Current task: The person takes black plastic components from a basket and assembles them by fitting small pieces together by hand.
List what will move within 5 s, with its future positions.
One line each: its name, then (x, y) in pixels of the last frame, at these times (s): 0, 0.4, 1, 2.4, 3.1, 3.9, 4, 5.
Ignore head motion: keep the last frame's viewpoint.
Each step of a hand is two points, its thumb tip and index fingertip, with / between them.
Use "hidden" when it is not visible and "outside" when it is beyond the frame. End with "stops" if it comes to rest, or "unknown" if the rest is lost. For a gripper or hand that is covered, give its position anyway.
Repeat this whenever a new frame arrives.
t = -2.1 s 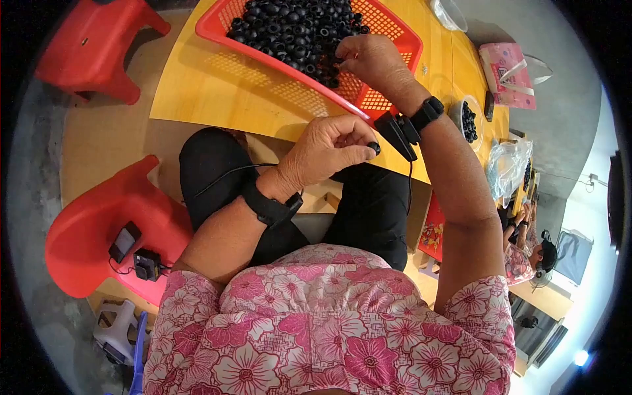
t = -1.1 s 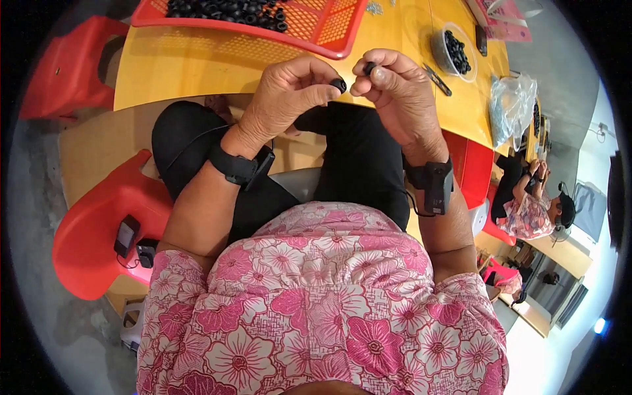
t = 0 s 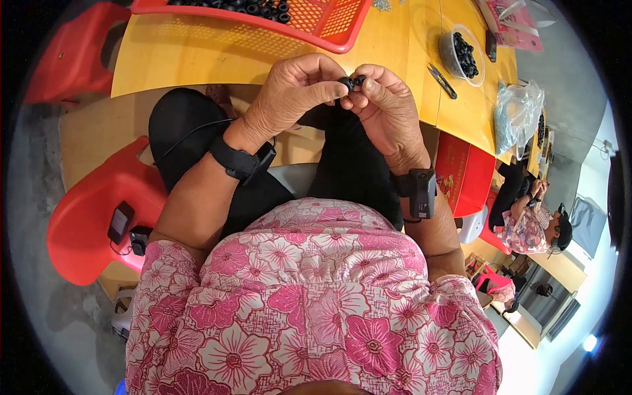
black plastic round shell: (345, 84) (342, 84) (331, 88) (329, 88) (324, 89) (322, 89) stops
small black plastic insert: (358, 81) (355, 82) (344, 86) (340, 88) (334, 88) stops
left hand: (345, 90)/(347, 83) (341, 89)/(342, 83) (332, 97)/(331, 89) (327, 95)/(329, 91) (324, 95)/(326, 90) (323, 96)/(323, 90) (323, 96)/(323, 89) (318, 93)/(321, 87)
right hand: (369, 81)/(358, 71) (363, 83)/(355, 73) (349, 88)/(345, 78) (345, 89)/(343, 86) (335, 92)/(337, 90) (337, 89)/(336, 85) (336, 89)/(336, 85) (339, 90)/(331, 84)

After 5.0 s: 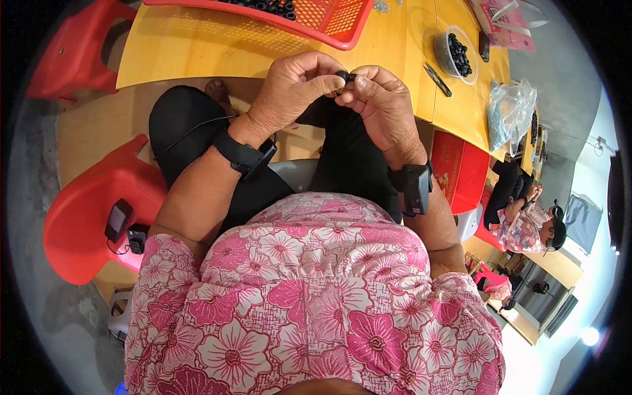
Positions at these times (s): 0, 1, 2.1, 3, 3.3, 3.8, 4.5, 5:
right hand: (360, 79)/(352, 74) (350, 78)/(352, 71) (367, 75)/(346, 87) (364, 71)/(342, 82) (362, 73)/(339, 82) (351, 80)/(336, 80) (364, 78)/(339, 85) (359, 78)/(339, 89)

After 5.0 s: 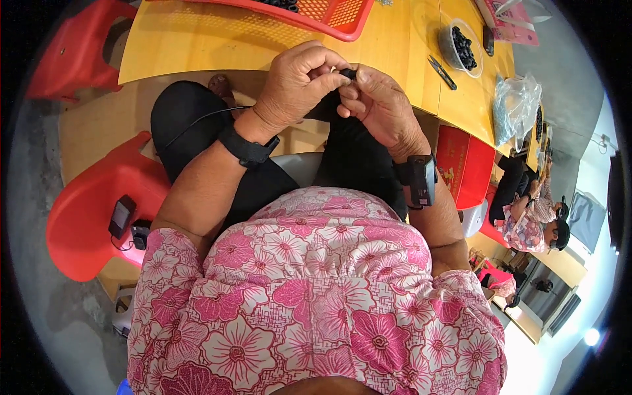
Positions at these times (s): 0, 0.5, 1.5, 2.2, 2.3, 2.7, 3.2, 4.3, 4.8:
left hand: (341, 79)/(343, 69) (356, 89)/(362, 57) (348, 77)/(355, 59) (342, 77)/(343, 69) (343, 78)/(344, 72) (345, 77)/(346, 71) (345, 78)/(344, 73) (342, 76)/(343, 67) (345, 76)/(347, 63)
right hand: (363, 69)/(344, 80) (361, 78)/(349, 72) (370, 69)/(345, 72) (367, 68)/(351, 81) (368, 68)/(351, 81) (360, 70)/(352, 68) (358, 71)/(349, 68) (363, 66)/(339, 76) (361, 70)/(344, 76)

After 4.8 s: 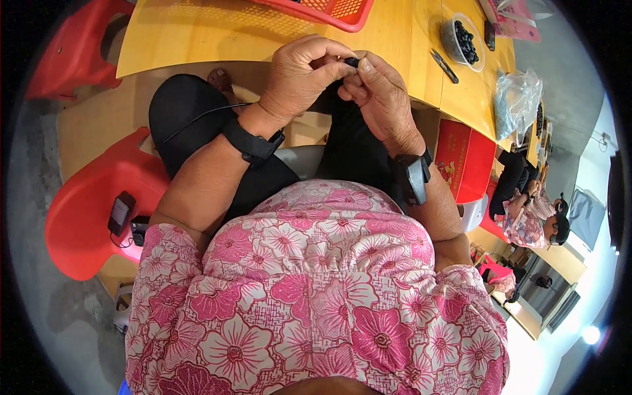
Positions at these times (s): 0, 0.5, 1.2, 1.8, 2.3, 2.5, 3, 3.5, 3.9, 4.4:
left hand: (349, 67)/(351, 54) (365, 81)/(363, 61) (353, 74)/(360, 57) (346, 76)/(350, 64) (366, 82)/(364, 60) (365, 79)/(365, 63) (361, 76)/(360, 61) (358, 85)/(369, 74) (358, 86)/(365, 72) (358, 87)/(364, 72)
right hand: (366, 61)/(348, 67) (356, 76)/(350, 67) (368, 68)/(348, 69) (363, 67)/(350, 82) (355, 78)/(347, 74) (353, 79)/(348, 70) (354, 77)/(347, 70) (474, 40)/(473, 41) outside outside

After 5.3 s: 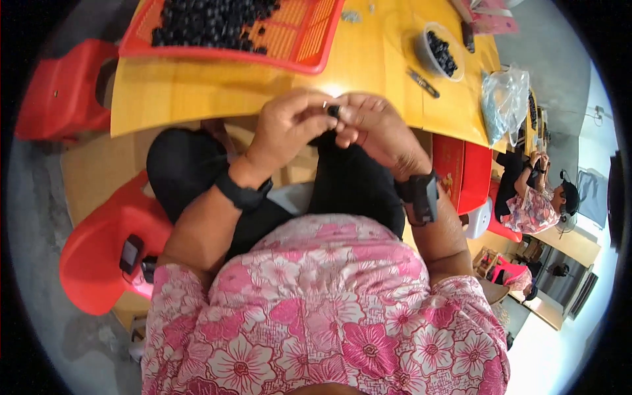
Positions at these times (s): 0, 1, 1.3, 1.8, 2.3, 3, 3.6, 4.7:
black plastic round shell: (334, 112) (328, 119) (328, 122) (327, 121) (324, 121) (331, 109) (343, 103) (361, 96)
pile of tiny metal springs: (351, 17) (351, 17) (344, 21) (355, 29) (369, 39) stops
tiny metal spring: hidden hidden hidden hidden hidden (341, 81) (350, 100) hidden
left hand: (330, 122)/(334, 104) (328, 128)/(327, 117) (327, 131)/(326, 118) (325, 131)/(326, 118) (324, 130)/(324, 119) (328, 116)/(331, 105) (341, 113)/(336, 103) (357, 99)/(355, 91)
right hand: (342, 110)/(331, 112) (340, 39)/(345, 17) (339, 17)/(351, 0) (303, 46)/(307, 21) (362, 58)/(361, 41) (345, 81)/(346, 77) (355, 97)/(352, 97) (373, 91)/(363, 99)

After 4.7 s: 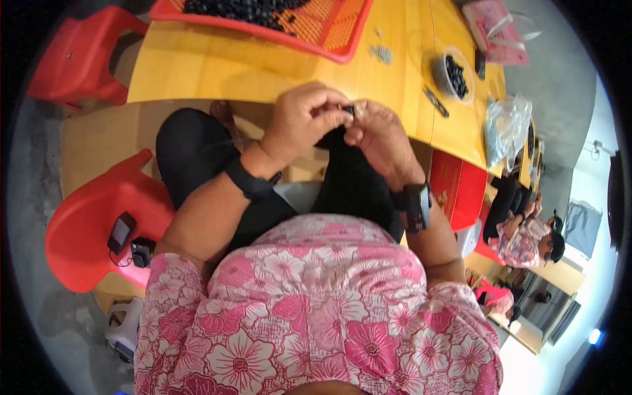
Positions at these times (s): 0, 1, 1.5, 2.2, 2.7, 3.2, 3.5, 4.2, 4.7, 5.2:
black plastic round shell: (348, 111) (337, 101) (334, 101) (330, 102) (330, 104) (330, 102) (329, 103) stops
small black plastic insert: hidden hidden hidden (343, 91) (340, 97) (340, 98) (338, 97) (335, 101) stops
left hand: (342, 114)/(342, 105) (333, 109)/(333, 102) (330, 108)/(331, 102) (328, 108)/(327, 102) (329, 110)/(327, 104) (328, 108)/(327, 101) (329, 108)/(328, 103) (327, 109)/(325, 105) stops
right hand: (361, 107)/(349, 113) (291, 22)/(284, 14) (286, 14)/(286, 6) (354, 89)/(343, 87) (352, 94)/(339, 92) (350, 95)/(337, 92) (346, 96)/(337, 92) (342, 102)/(335, 96) (338, 109)/(338, 101) (340, 109)/(338, 99)

